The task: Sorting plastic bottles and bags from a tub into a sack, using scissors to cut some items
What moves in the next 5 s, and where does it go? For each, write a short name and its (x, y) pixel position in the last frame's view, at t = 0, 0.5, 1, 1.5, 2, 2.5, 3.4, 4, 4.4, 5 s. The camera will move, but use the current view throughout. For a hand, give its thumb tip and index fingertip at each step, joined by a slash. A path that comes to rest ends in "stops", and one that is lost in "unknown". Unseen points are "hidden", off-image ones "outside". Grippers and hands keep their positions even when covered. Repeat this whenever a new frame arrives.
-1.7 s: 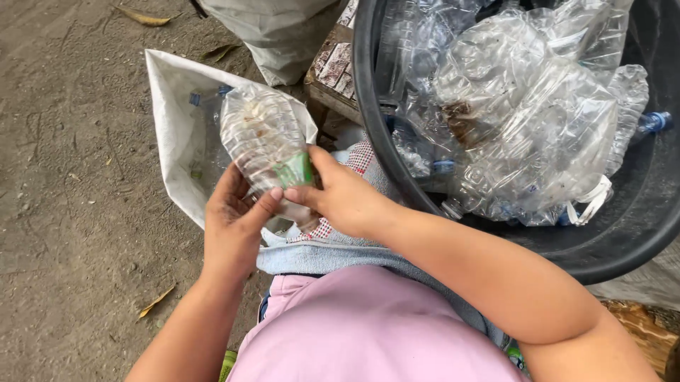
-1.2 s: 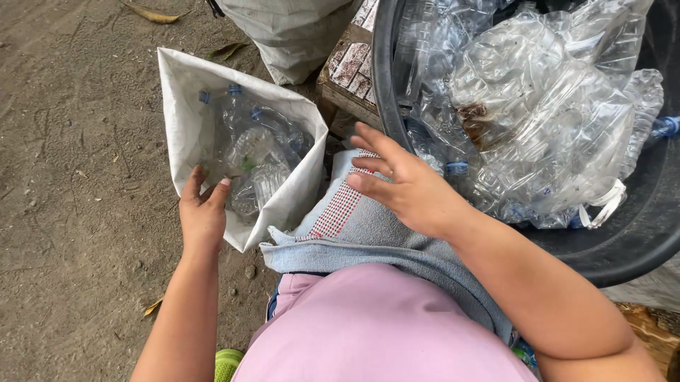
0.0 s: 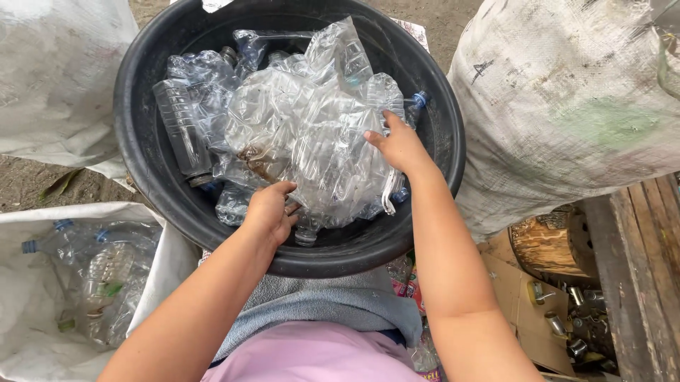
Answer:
white woven sack with folded rim: (85, 292) (85, 292) (85, 292) (85, 292) (85, 292) (89, 307) (96, 270) stops
large crushed jug with white handle: (313, 143) (319, 126) (330, 117) (85, 215) (92, 274) (91, 264) stops
ribbed clear plastic bottle: (385, 101) (385, 101) (385, 101) (385, 101) (385, 101) (385, 101) (385, 101) (394, 125) (348, 81) (113, 261)
left hand: (296, 182)/(268, 183) (292, 180)/(266, 167) (281, 181)/(254, 155) outside (29, 354)/(17, 349) outside (94, 323)/(68, 309) (388, 149)/(374, 138) (332, 119)/(304, 80) (111, 310)/(84, 294)
right hand: (367, 134)/(386, 115) (365, 128)/(390, 101) (366, 152)/(409, 99) (80, 232)/(125, 151) (123, 280)/(136, 244) (172, 292)/(173, 290) (359, 205)/(361, 166) (404, 139)/(416, 130) (358, 94)/(399, 65) (131, 286)/(153, 254)

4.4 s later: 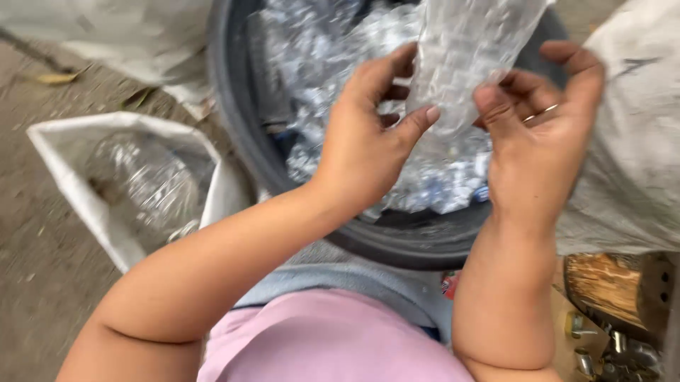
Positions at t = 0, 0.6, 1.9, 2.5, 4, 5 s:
ribbed clear plastic bottle: (467, 58) (152, 196) hidden hidden hidden hidden
flattened clear bottle with blue cap: hidden hidden (491, 129) (527, 108) (146, 186) (189, 190)
clear contoured capless bottle: (391, 150) (391, 150) (391, 150) (391, 150) (391, 150) (406, 144)
left hand: (436, 110)/(412, 47) (145, 243)/(124, 221) (436, 155)/(440, 136) (460, 144)/(455, 113) (165, 236)/(161, 217) (393, 174)/(382, 143)
right hand: (479, 80)/(554, 50) (166, 227)/(192, 199) (485, 164)/(502, 158) (525, 161)/(537, 148) (164, 236)/(165, 203) (416, 170)/(421, 158)

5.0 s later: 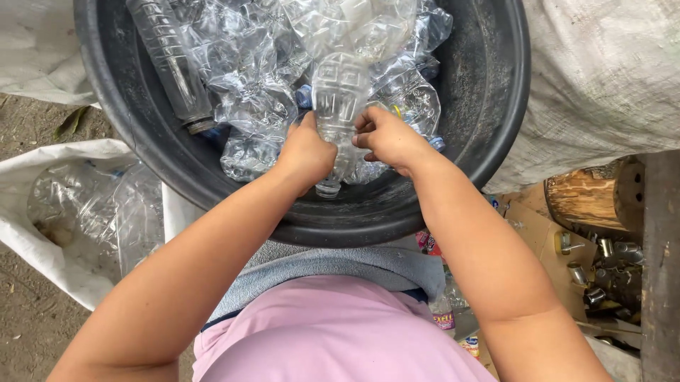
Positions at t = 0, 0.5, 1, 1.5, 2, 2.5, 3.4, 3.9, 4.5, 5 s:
white woven sack with folded rim: (90, 218) (90, 218) (90, 218) (90, 218) (90, 218) (90, 218) (90, 218) (90, 218) (124, 203) (43, 224)
clear contoured capless bottle: (338, 115) (94, 126) (82, 237) hidden hidden hidden hidden hidden hidden hidden
large crumpled cloudy plastic container: (351, 27) (351, 27) (351, 27) (351, 27) (351, 27) (355, 6) (35, 96) (88, 201) (127, 202) (127, 202)
left hand: (330, 148)/(315, 118) (79, 181)/outside (86, 282)/(59, 259) (68, 263)/(41, 239) (223, 79)/(188, 18) (317, 57)/(296, 43) outside (113, 277)/(81, 281) (75, 262)/(67, 260) outside
right hand: (353, 139)/(357, 126) (109, 134)/(122, 72) (108, 274)/(105, 240) (64, 287)/(52, 235) (365, 42)/outside (423, 17)/(421, 14) (100, 40)/outside (121, 199)/(120, 162) (185, 184)/(190, 173) (154, 184)/(150, 181)

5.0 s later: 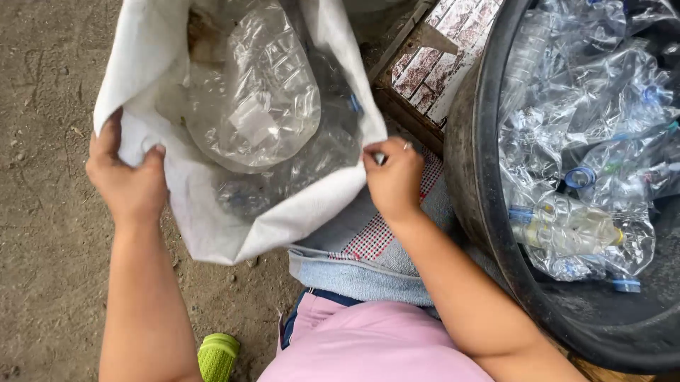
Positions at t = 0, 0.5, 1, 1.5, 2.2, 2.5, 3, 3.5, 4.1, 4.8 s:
white woven sack with folded rim: (239, 127) (263, 142) (281, 126) (292, 125) (298, 114) stops
wide flattened bottle with blue neck: (627, 157) (627, 157) (627, 157) (627, 157) (627, 157) outside outside (488, 136) (288, 126) (282, 99)
left hand: (160, 150)/(131, 111) (209, 198)/(201, 162) (223, 170)/(212, 135) (240, 173)/(229, 142) outside (665, 181)/(679, 161) outside (495, 249)/(520, 150) (272, 191)/(257, 179) (425, 230)/(433, 197)
right hand: (366, 160)/(366, 155) (368, 206)/(364, 206) (377, 167)/(375, 163) (350, 186)/(358, 162) outside outside/(679, 214) outside outside (331, 182)/(352, 149) outside

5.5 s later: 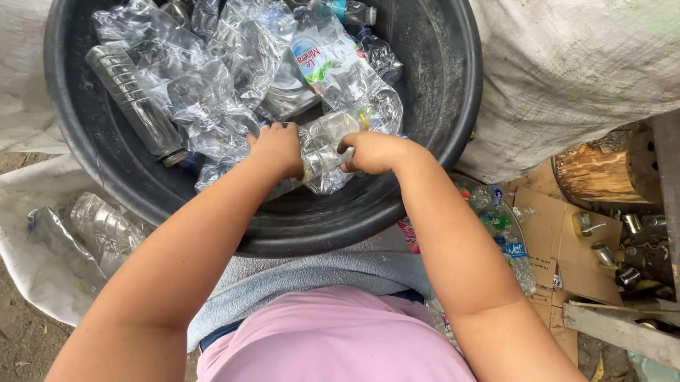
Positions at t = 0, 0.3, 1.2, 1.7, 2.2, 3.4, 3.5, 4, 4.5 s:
clear bottle with yellow cap: (319, 151) (306, 118) outside (88, 257) (111, 235) stops
large crushed Le Minerale bottle: (335, 66) (335, 66) (335, 66) (335, 66) (335, 66) (321, 75) (316, 75) (294, 52) (190, 44)
white-handled scissors: hidden hidden hidden hidden hidden hidden hidden (510, 197) (213, 125)
left hand: (299, 174)/(289, 131) (328, 159)/(293, 97) outside (50, 279)/(25, 272) (66, 280)/(44, 268) (317, 91)/(302, 105) (321, 90)/(302, 99) (271, 69)/(269, 58) (164, 88)/(162, 75)
right hand: (343, 169)/(342, 157) (342, 140)/(340, 98) (14, 224)/outside (109, 254)/(118, 206) (74, 294)/(73, 236) (433, 126)/(435, 122) (438, 129)/(437, 127) (503, 203)/(509, 194) (222, 149)/(223, 164)

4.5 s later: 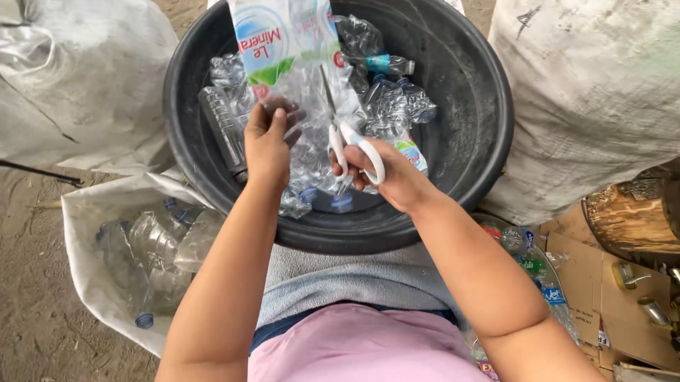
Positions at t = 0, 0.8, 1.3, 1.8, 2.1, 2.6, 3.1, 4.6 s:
large crushed Le Minerale bottle: (300, 80) (355, 62) (346, 87) (305, 97) (303, 71) (322, 56) (337, 59) (329, 98)
white-handled scissors: (340, 129) (369, 100) (371, 117) (343, 200) (343, 231) (370, 122) (355, 105) (348, 129)
left hand: (280, 110)/(281, 100) (318, 83)/(328, 82) (318, 106)/(326, 100) (255, 77)/(266, 77) (268, 78)/(277, 77) (294, 86)/(297, 81) (311, 80)/(321, 87) (312, 98)/(318, 122)
right hand: (347, 146)/(339, 161) (370, 110)/(360, 130) (371, 125)/(366, 141) (347, 233)/(359, 203) (355, 269)/(357, 223) (374, 136)/(367, 150) (359, 113)/(351, 137) (345, 137)/(349, 155)

